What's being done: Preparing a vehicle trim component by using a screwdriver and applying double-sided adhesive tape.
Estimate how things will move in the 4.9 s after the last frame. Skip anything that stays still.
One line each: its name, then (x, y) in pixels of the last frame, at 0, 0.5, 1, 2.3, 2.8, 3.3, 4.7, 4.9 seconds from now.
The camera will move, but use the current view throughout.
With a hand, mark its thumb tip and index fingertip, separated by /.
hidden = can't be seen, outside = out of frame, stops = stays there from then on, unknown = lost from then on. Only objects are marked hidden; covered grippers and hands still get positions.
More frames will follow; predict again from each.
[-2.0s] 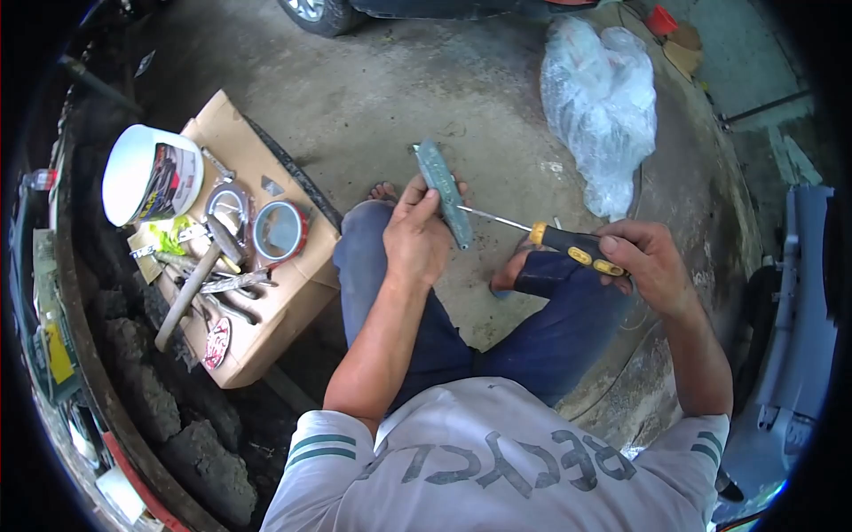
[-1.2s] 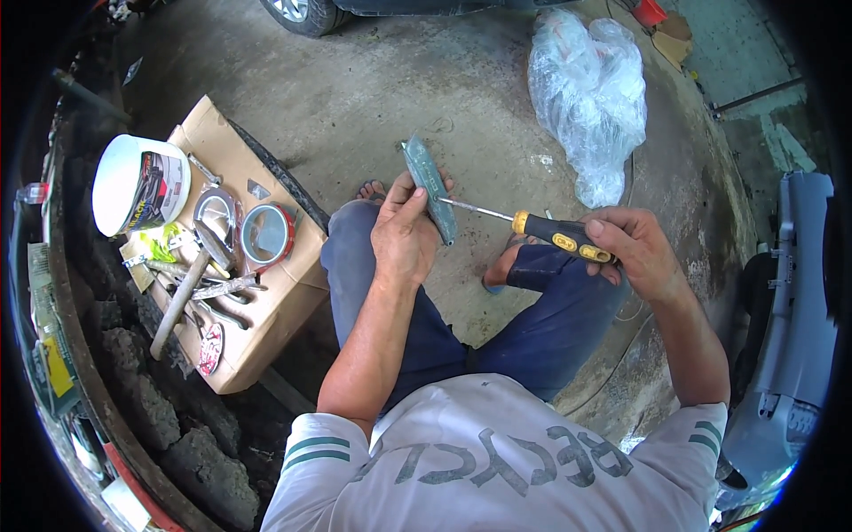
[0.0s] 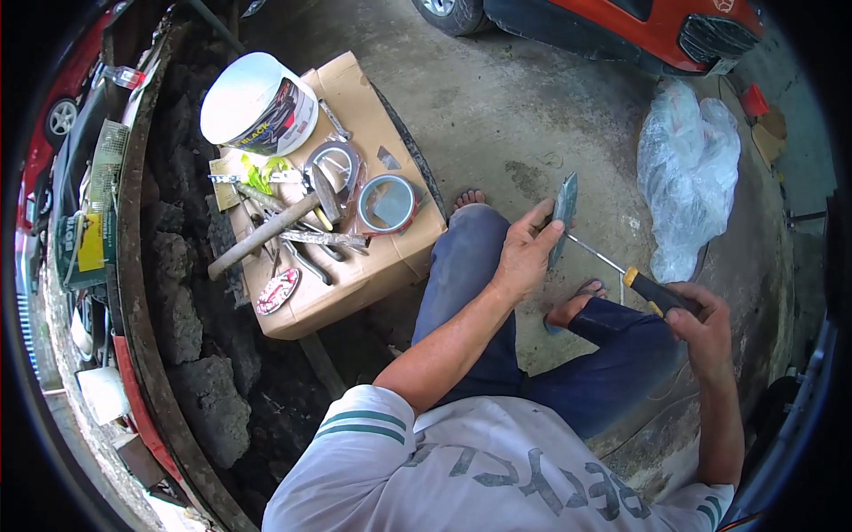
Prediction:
grey metal utility knife: (563, 219) (550, 225) (549, 224) (543, 217) (551, 212) (545, 234) (537, 252) (530, 247)
black and yellow screwdriver: (638, 281) (630, 251) (628, 218) (660, 234) (512, 294) hidden hidden (590, 308)
left hand: (561, 224)/(562, 201) (545, 217)/(555, 205) (545, 218)/(551, 201) (536, 203)/(546, 191) (562, 205)/(555, 190) (562, 235)/(547, 202) (550, 272)/(525, 215) (548, 267)/(517, 209)
right hand: (671, 312)/(667, 293) (670, 295)/(690, 247) (670, 220)/(681, 190) (698, 261)/(701, 247) (520, 294)/(525, 304) (549, 277)/(537, 274) (546, 292)/(536, 284) (556, 297)/(550, 285)

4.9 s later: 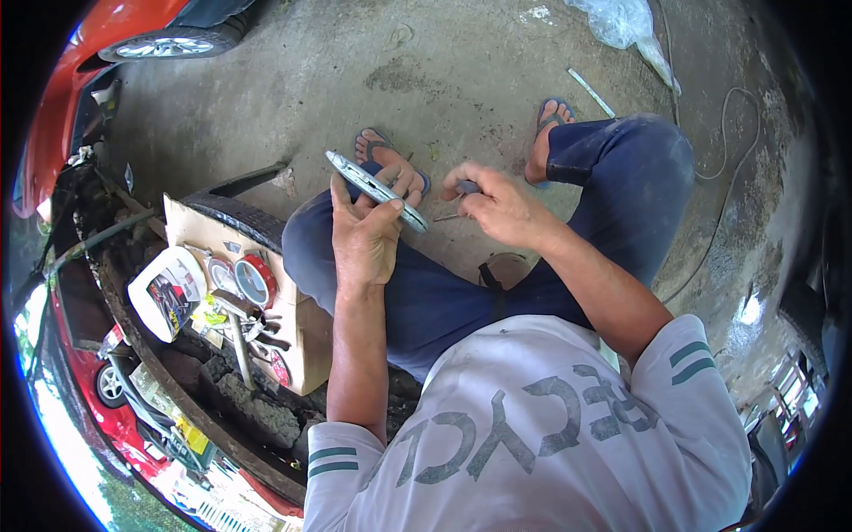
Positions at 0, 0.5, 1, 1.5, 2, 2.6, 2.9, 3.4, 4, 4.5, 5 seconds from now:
grey metal utility knife: (377, 190) (389, 191) (396, 191) (403, 188) (405, 189) (395, 180) (394, 180) (383, 193) (392, 191) (401, 184) (396, 188)
small utility knife blade: (467, 188) (449, 201) (449, 194) (440, 191) hidden hidden hidden hidden hidden hidden hidden
left hand: (400, 200)/(343, 164) (410, 198)/(351, 172) (415, 197)/(357, 174) (420, 196)/(370, 170) (413, 195)/(386, 159) (396, 187)/(380, 153) (396, 186)/(375, 151) (400, 188)/(379, 162) (415, 193)/(390, 159) (408, 191)/(383, 161) (408, 203)/(401, 173)
right hand: (460, 202)/(446, 192) (447, 213)/(440, 194) (445, 204)/(446, 191) (444, 201)/(440, 188) (440, 199)/(426, 186) (437, 217)/(426, 184) (439, 230)/(431, 192) (432, 234)/(425, 203) (433, 222)/(424, 215) (430, 228)/(431, 208) (433, 226)/(433, 209)

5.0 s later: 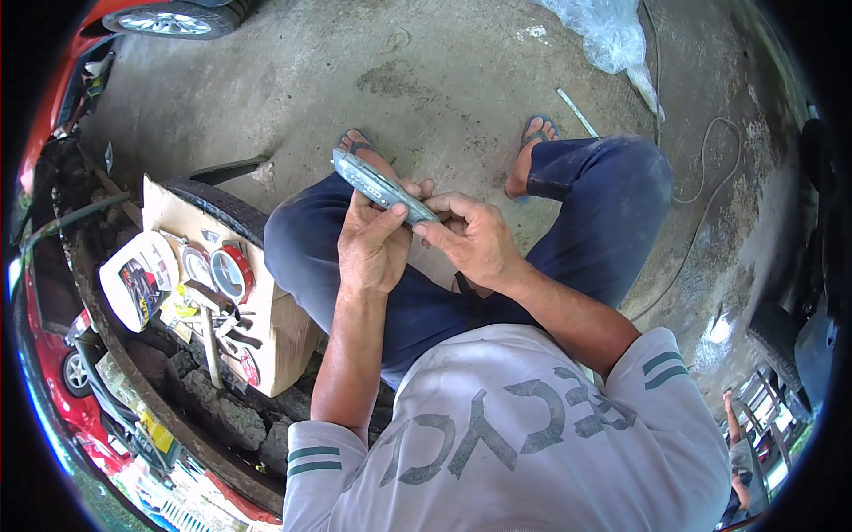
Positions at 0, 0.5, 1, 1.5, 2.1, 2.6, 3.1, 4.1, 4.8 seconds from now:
grey metal utility knife: (386, 189) (383, 191) (381, 183) (375, 185) (381, 179) (382, 180) (352, 156) (314, 173) (338, 183)
black and yellow screwdriver: (446, 222) (446, 222) (446, 222) (446, 222) (446, 222) (446, 222) (446, 222) (447, 191) (388, 281)
left hand: (399, 204)/(393, 173) (378, 184)/(380, 162) (369, 175)/(379, 166) (360, 178)/(365, 159) (395, 191)/(363, 150) (399, 190)/(382, 162) (376, 175)/(361, 139) (309, 215)/(320, 126) (283, 151)/(336, 153)
right hand: (419, 230)/(420, 212) (433, 253)/(451, 186) (443, 252)/(425, 195) (438, 218)/(436, 174) (427, 213)/(428, 186) (430, 214)/(431, 193) (449, 180)/(455, 168) (467, 193)/(469, 187) (484, 255)/(475, 211)

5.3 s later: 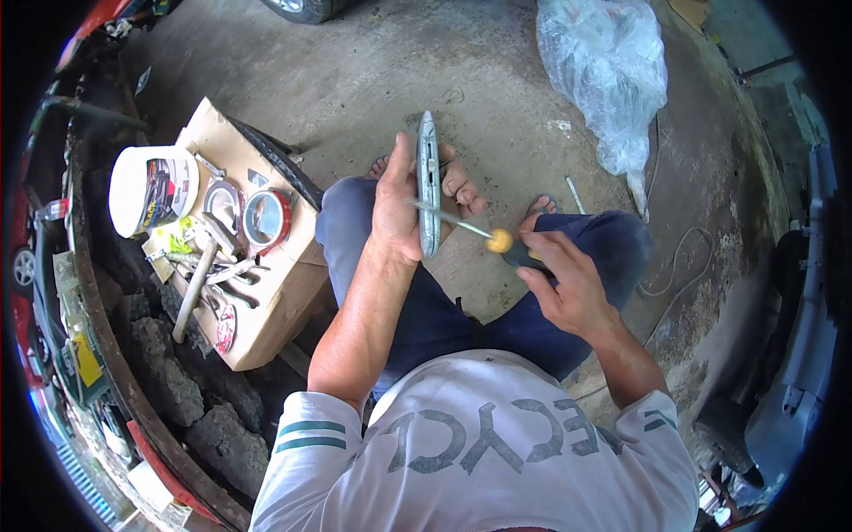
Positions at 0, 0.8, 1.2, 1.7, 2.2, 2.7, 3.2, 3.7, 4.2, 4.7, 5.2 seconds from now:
grey metal utility knife: (429, 185) (422, 193) (418, 197) (421, 202) (418, 222) (447, 188) (474, 176) (477, 175) (474, 168) (461, 181) (457, 183)
black and yellow screwdriver: (503, 243) (505, 263) (575, 251) (522, 227) (541, 237) (568, 209) (581, 232) (570, 240) (654, 217) (675, 277) (654, 280)
left hand: (397, 134)/(453, 150) (383, 144)/(442, 157) (372, 147)/(428, 163) (376, 162)/(433, 175) (440, 260)/(445, 192) (465, 218)/(452, 181) (481, 208)/(473, 178) (477, 215)/(469, 180) (465, 208)/(459, 177) (452, 217)/(446, 182) (449, 218)/(443, 182)
right hand: (527, 272)/(530, 236) (522, 290)/(525, 257) (505, 278)/(515, 265) (444, 261)/(457, 251) (458, 267)/(475, 251) (535, 263)/(530, 234) (589, 277)/(583, 233) (585, 284)/(579, 241) (571, 262)/(577, 233) (558, 256)/(564, 248) (545, 274)/(549, 256)

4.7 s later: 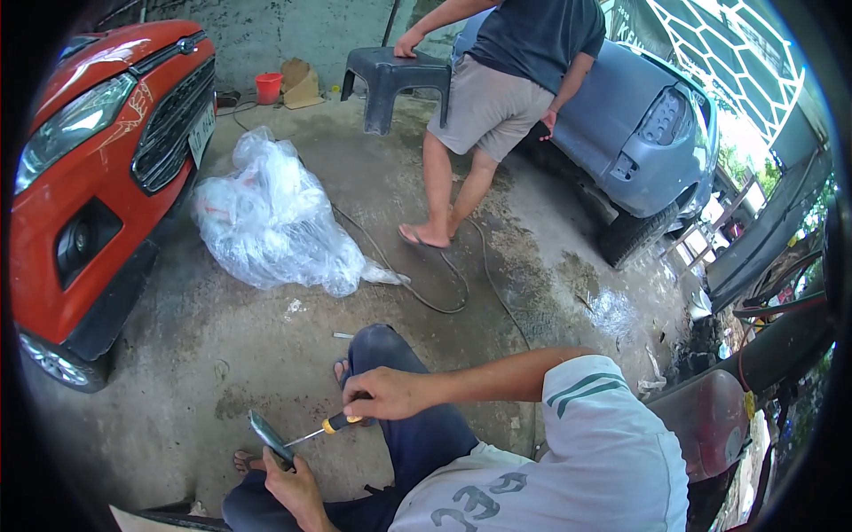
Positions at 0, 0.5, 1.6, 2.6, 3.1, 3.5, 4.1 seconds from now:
grey metal utility knife: (272, 438) (271, 442) (266, 431) (282, 462) (292, 459) (292, 441) (278, 402)
black and yellow screwdriver: (332, 424) (332, 432) (330, 395) hidden hidden hidden hidden
left hand: (294, 461)/(267, 447) (294, 463)/(265, 450) (283, 446)/(261, 430) (302, 474)/(283, 454) (318, 475)/(300, 455) (330, 474)/(318, 463) outside
right hand: (350, 421)/(351, 408) (359, 436)/(349, 424) (328, 397)/(332, 399) (276, 448)/(265, 467) (284, 442)/(281, 469) (278, 415)/(277, 453) (258, 383)/(262, 405)

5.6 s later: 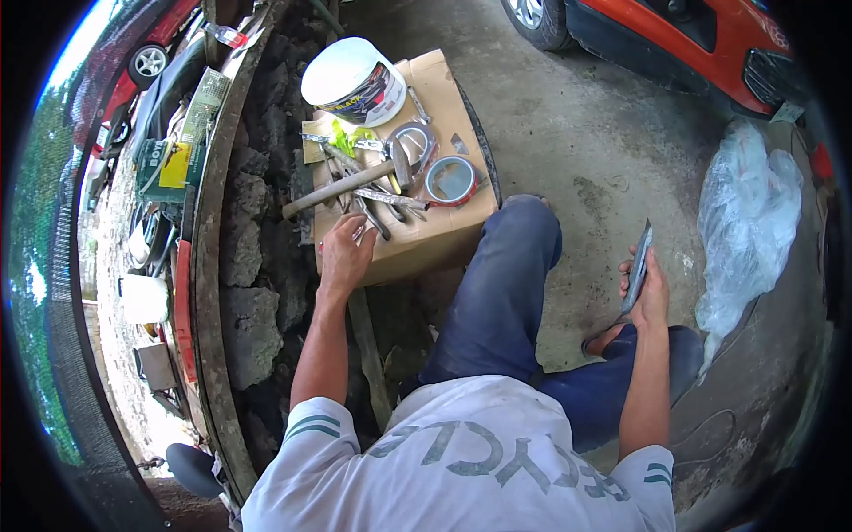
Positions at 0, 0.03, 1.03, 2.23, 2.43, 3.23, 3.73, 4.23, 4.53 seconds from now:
grey metal utility knife: (638, 269) (637, 268) (634, 264) (587, 364) (586, 364) (583, 363) (594, 357) (582, 351) (570, 351)
oval emblem with red adhesive tape: (357, 234) (356, 232) (339, 241) (548, 309) (546, 309) (542, 313) (545, 309) (552, 283) (553, 267)
left hand: (371, 232)/(364, 218) (371, 229)/(363, 216) (343, 251)/(328, 228) (559, 303)/(546, 307) (557, 304)/(543, 307) (553, 308)/(539, 311) (548, 300)/(545, 307) (543, 273)/(563, 264) (544, 266)/(560, 249)
right hand: (653, 247)/(630, 247) (653, 248)/(631, 247) (647, 244)/(628, 245) (576, 348)/(571, 311) (575, 347)/(568, 311) (573, 344)/(564, 313) (593, 329)/(585, 302) (589, 320)/(588, 288) (577, 322)/(576, 288)

